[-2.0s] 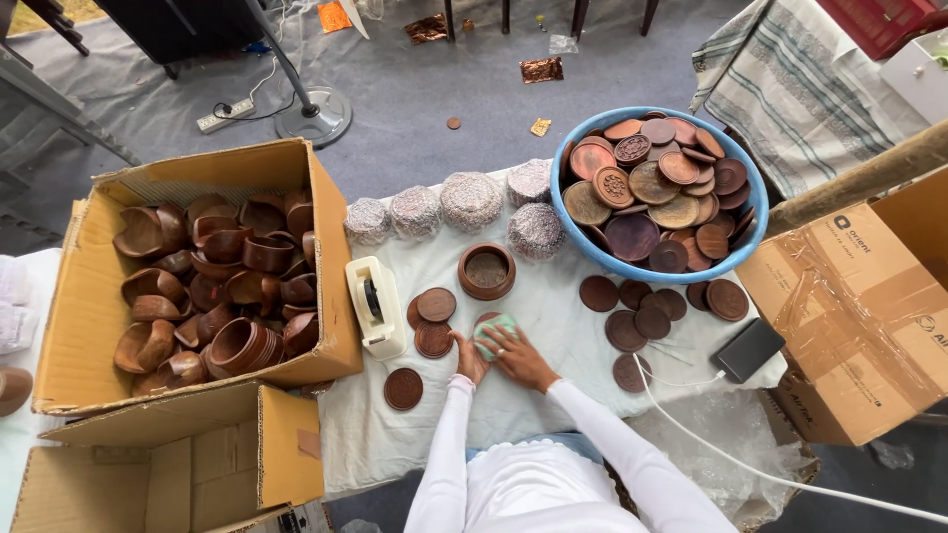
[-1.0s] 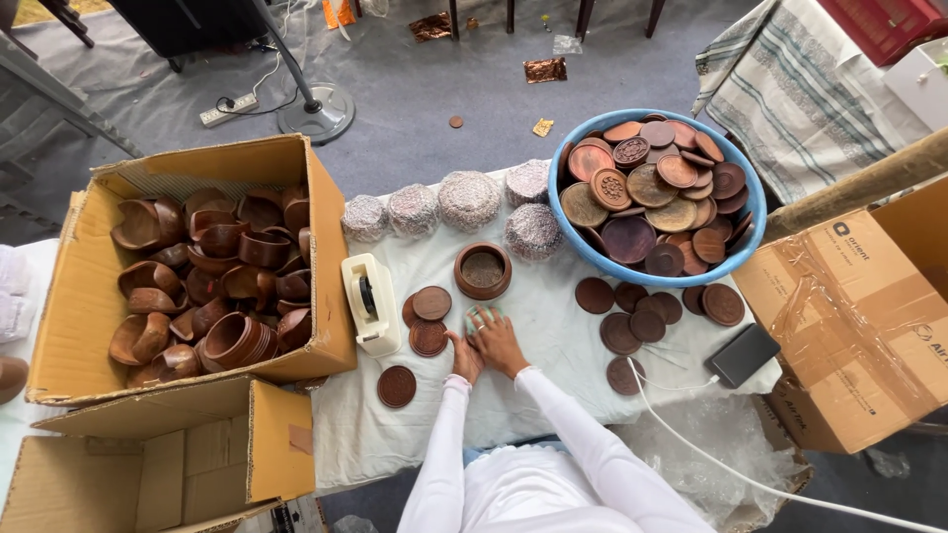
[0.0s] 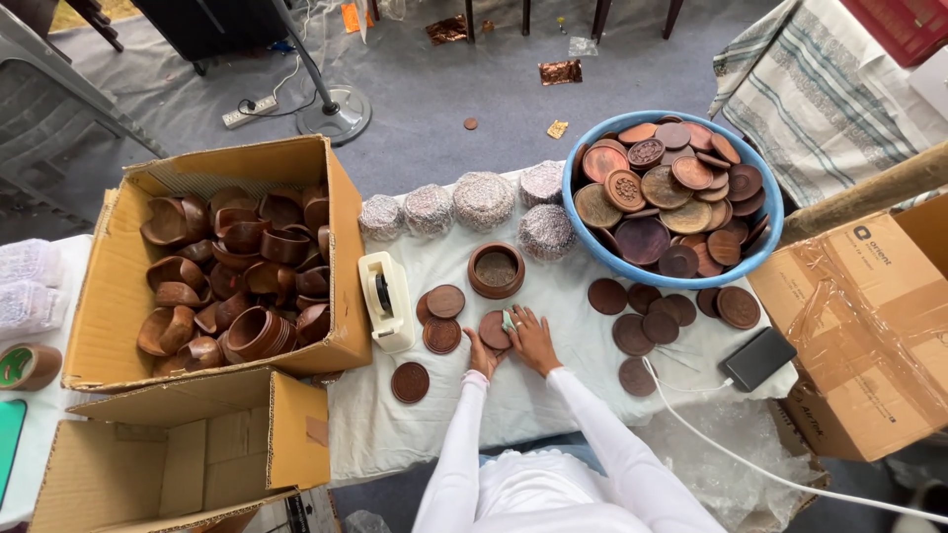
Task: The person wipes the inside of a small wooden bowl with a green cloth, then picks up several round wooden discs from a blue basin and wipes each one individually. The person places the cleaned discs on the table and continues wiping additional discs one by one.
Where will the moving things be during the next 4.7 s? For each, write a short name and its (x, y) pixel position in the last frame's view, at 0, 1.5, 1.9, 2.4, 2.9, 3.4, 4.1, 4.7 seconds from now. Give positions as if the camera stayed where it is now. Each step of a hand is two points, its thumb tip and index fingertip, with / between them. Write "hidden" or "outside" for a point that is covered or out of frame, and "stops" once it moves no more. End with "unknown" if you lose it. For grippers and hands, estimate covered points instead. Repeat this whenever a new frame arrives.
green cloth: (508, 320) (507, 321) (510, 335) (491, 339) (490, 320) (481, 331) (488, 326) (485, 303)
left hand: (460, 325)/(490, 315) (470, 313)/(505, 311) (458, 321)/(501, 312) (461, 321)/(498, 313) (455, 324)/(489, 314) (462, 322)/(493, 313) (462, 324)/(489, 313) (463, 303)/(488, 296)
right hand: (506, 330)/(503, 308) (504, 331)/(506, 312) (495, 351)/(489, 324) (502, 342)/(488, 330) (493, 336)/(484, 322) (492, 339)/(477, 325) (493, 338)/(480, 326) (498, 323)/(484, 306)

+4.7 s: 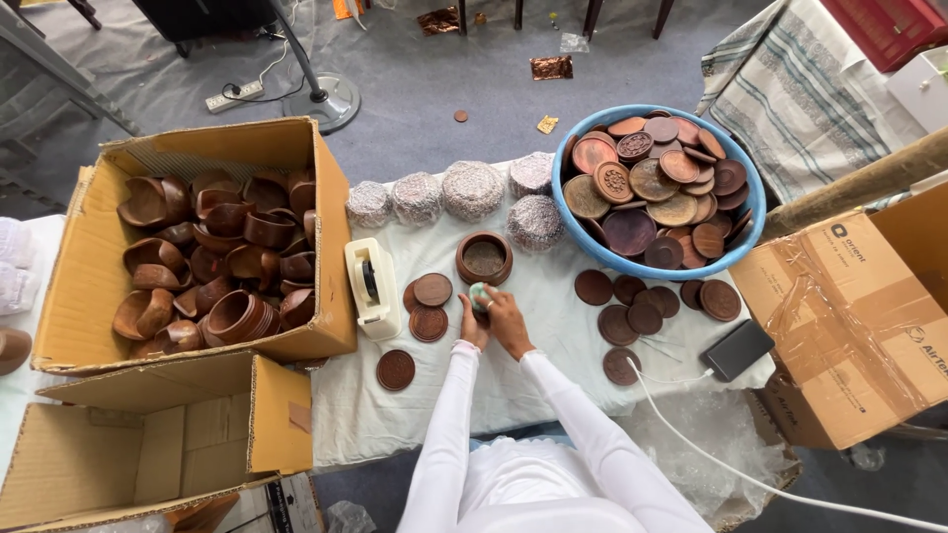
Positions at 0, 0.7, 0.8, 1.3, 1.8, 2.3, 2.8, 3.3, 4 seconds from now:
green cloth: (478, 293) (487, 306) (497, 305) (482, 291) (483, 279) (496, 271) (502, 278) (485, 282) (481, 294)
round dark wooden disc: (481, 309) (480, 316) (482, 313) (481, 309) (480, 302) (485, 290) (487, 290) (484, 297) (481, 308)
left hand: (456, 293)/(480, 287) (463, 303)/(476, 299) (465, 303)/(476, 298) (484, 307)/(484, 298) (482, 301)/(475, 290) (484, 298)/(477, 286) (486, 300)/(479, 289) (490, 304)/(481, 288) (490, 311)/(482, 291)
right hand: (491, 314)/(477, 296) (491, 331)/(475, 310) (500, 326)/(482, 307) (483, 317)/(472, 293) (487, 292)/(475, 271) (499, 274)/(493, 264) (499, 283)/(495, 268) (487, 290)/(479, 276) (485, 304)/(471, 288)

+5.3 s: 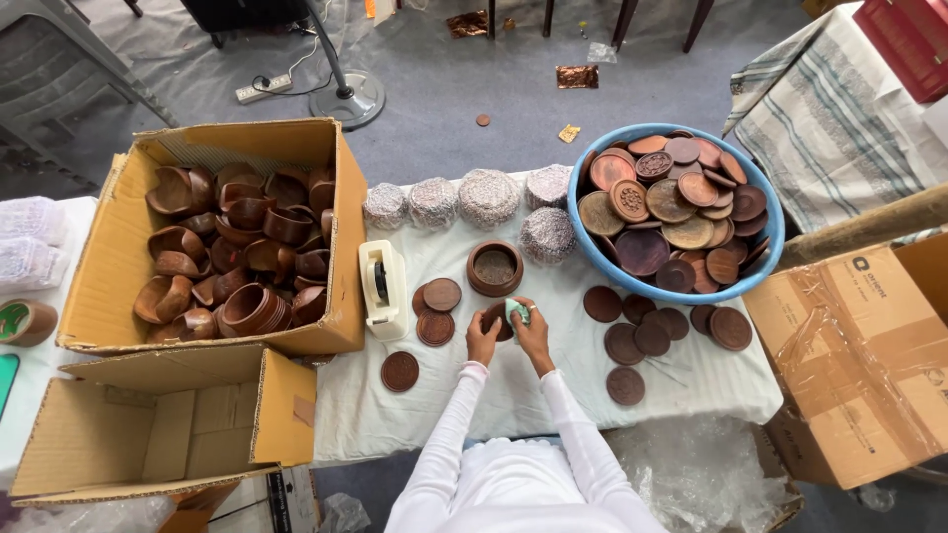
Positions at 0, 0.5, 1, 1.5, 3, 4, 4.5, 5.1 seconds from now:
green cloth: (515, 311) (517, 314) (500, 308) (511, 314) (508, 275) (505, 277) (503, 282) (496, 297)
round dark wooden disc: (496, 320) (496, 308) (492, 319) (493, 305) (491, 282) (487, 291) (485, 292) (479, 304)
left hand: (497, 314)/(492, 307) (497, 310)/(488, 304) (491, 315)/(486, 300) (492, 299)/(487, 294) (484, 282)/(478, 279) (491, 287)/(490, 285) (484, 292)/(483, 289) (485, 304)/(482, 310)
right hand: (512, 308)/(513, 295) (515, 301)/(511, 298) (498, 304)/(497, 292) (514, 298)/(515, 295) (508, 275)/(518, 265) (504, 274)/(503, 269) (507, 280)/(504, 277) (499, 295)/(499, 286)

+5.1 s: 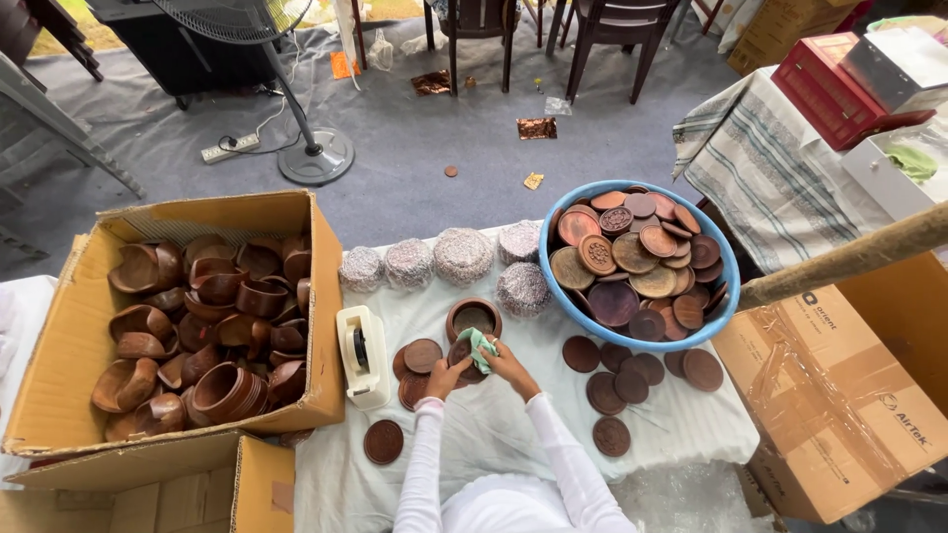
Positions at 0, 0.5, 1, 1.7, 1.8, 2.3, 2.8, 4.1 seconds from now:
round dark wooden disc: (462, 354) (464, 342) (471, 356) (466, 356) (461, 346) (464, 359) (449, 334) (454, 349)
left hand: (468, 353)/(465, 359) (473, 347)/(476, 346) (476, 358)/(479, 360) (468, 347)/(469, 342) (462, 344)/(462, 341) (470, 359)/(472, 354) (445, 329)/(447, 330) (459, 343)/(457, 338)

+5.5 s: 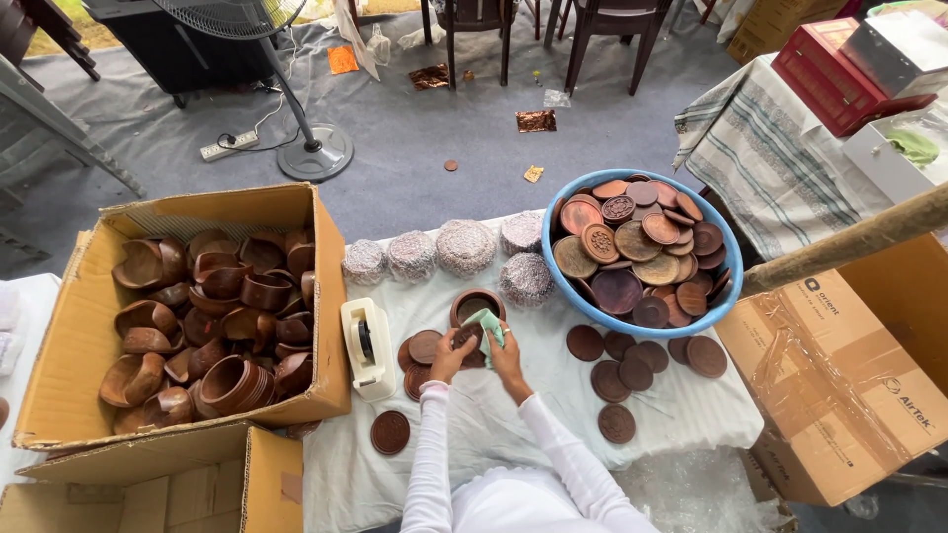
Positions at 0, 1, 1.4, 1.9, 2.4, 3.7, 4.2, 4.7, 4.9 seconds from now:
green cloth: (487, 327) (481, 330) (488, 331) (473, 330) (491, 312) (489, 334) (479, 333) (476, 332) (468, 344)
left hand: (472, 334)/(468, 329) (463, 332)/(462, 325) (476, 340)/(467, 326) (460, 325)/(453, 319) (459, 326)/(449, 317) (463, 337)/(473, 328) (455, 335)/(460, 325) (447, 333)/(451, 324) (445, 333)/(450, 324)
right hand: (488, 329)/(492, 317) (473, 333)/(475, 319) (492, 329)/(495, 312) (473, 332)/(477, 309) (491, 326)/(508, 297) (488, 332)/(490, 306) (480, 353)/(475, 332) (476, 355)/(465, 338) (472, 356)/(463, 331)

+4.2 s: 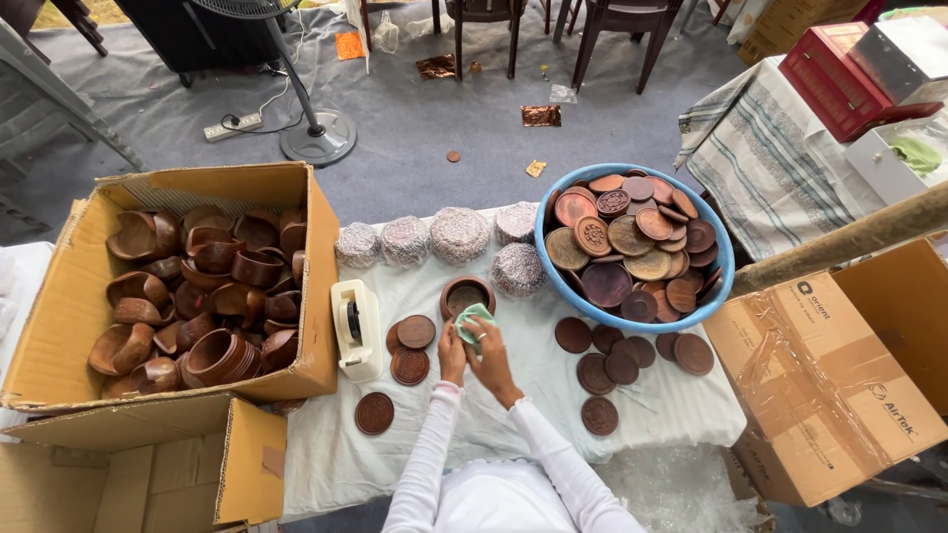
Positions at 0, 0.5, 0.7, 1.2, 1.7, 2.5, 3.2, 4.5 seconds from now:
green cloth: (472, 321) (470, 321) (461, 332) (446, 340) (433, 359) (441, 339) (438, 358) (443, 368)
round dark wooden disc: (464, 335) (455, 331) (451, 335) (441, 355) (441, 353) (433, 341) (430, 343) (438, 348)
left hand: (449, 323)/(455, 314) (441, 321)/(446, 312) (440, 320)/(444, 312) (421, 333)/(455, 317) (414, 335)/(441, 318) (407, 327)/(426, 309) (404, 336)/(424, 316) (415, 337)/(437, 319)
right hand: (472, 341)/(468, 321) (468, 343)/(458, 325) (464, 344)/(457, 319) (450, 357)/(440, 337) (432, 369)/(430, 352) (443, 339)/(441, 322) (445, 361)/(435, 344) (442, 364)/(432, 352)

